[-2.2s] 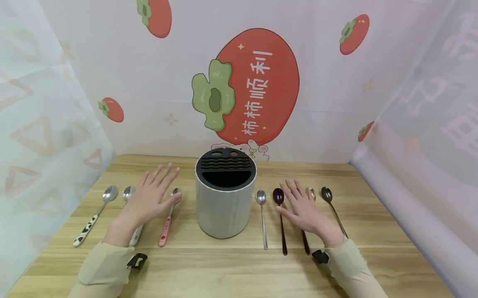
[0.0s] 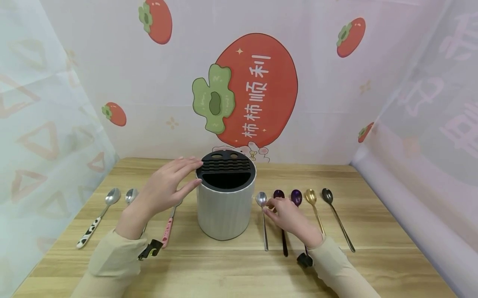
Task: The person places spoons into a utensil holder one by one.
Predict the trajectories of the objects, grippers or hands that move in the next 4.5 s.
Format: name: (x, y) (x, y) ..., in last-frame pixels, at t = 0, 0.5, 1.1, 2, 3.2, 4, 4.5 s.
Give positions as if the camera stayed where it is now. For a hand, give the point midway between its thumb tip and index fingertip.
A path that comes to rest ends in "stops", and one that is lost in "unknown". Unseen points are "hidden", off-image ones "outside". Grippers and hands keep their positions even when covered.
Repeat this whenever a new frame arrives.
left hand: (200, 175) (204, 175) (209, 175) stops

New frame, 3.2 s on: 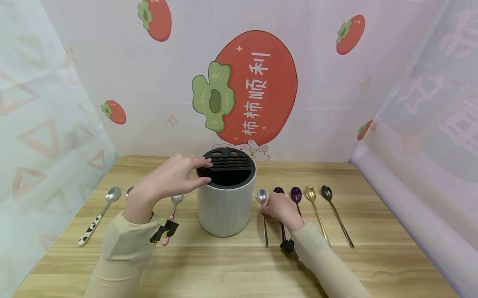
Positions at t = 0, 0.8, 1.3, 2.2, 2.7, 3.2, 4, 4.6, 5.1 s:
silver long-handled spoon: (264, 219) (264, 218) (264, 218) (261, 217) (262, 215) (265, 206) (266, 189) (267, 181) (266, 176)
right hand: (266, 213) (264, 215) (264, 216) (263, 215) (262, 211) (264, 201) (266, 186) (267, 178) (267, 172)

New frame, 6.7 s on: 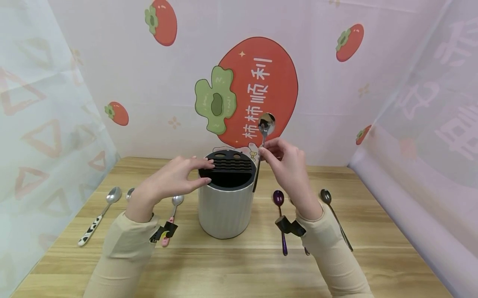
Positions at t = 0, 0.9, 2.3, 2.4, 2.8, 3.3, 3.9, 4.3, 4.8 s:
silver long-handled spoon: (261, 153) (258, 143) (250, 159) (250, 160) (250, 162) (250, 164) (249, 167) (249, 170) (249, 172)
right hand: (261, 149) (258, 139) (250, 151) (250, 151) (251, 152) (250, 155) (251, 159) (251, 162) (251, 166)

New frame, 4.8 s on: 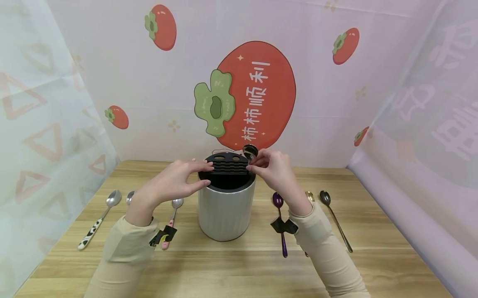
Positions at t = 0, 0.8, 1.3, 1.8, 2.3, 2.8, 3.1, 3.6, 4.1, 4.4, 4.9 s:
silver long-handled spoon: (248, 173) (221, 183) stops
right hand: (250, 167) (260, 169) (267, 179) (273, 187) (277, 196) (280, 202) (281, 206) (283, 211) (280, 216) stops

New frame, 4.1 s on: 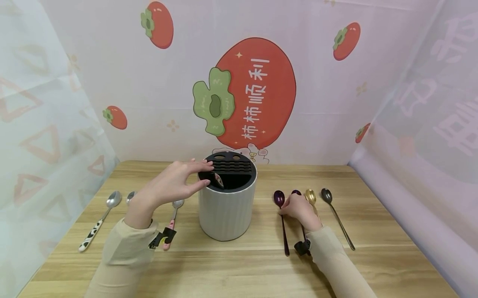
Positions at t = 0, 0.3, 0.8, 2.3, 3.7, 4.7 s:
dark purple long-handled spoon: (283, 223) (283, 223) (284, 223) (283, 220) (284, 203) (281, 190)
right hand: (281, 215) (282, 215) (282, 215) (282, 212) (282, 194) (280, 181)

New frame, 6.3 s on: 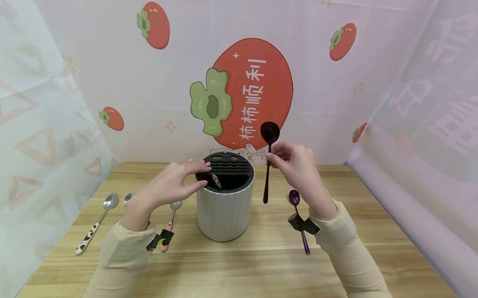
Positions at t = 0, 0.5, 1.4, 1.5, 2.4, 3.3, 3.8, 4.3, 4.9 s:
dark purple long-handled spoon: (268, 162) (265, 154) (257, 142) (256, 140) (250, 139) (249, 150) (248, 155) (247, 159) (245, 166)
right hand: (268, 156) (264, 149) (257, 135) (255, 134) (250, 131) (249, 142) (249, 147) (247, 152) (245, 158)

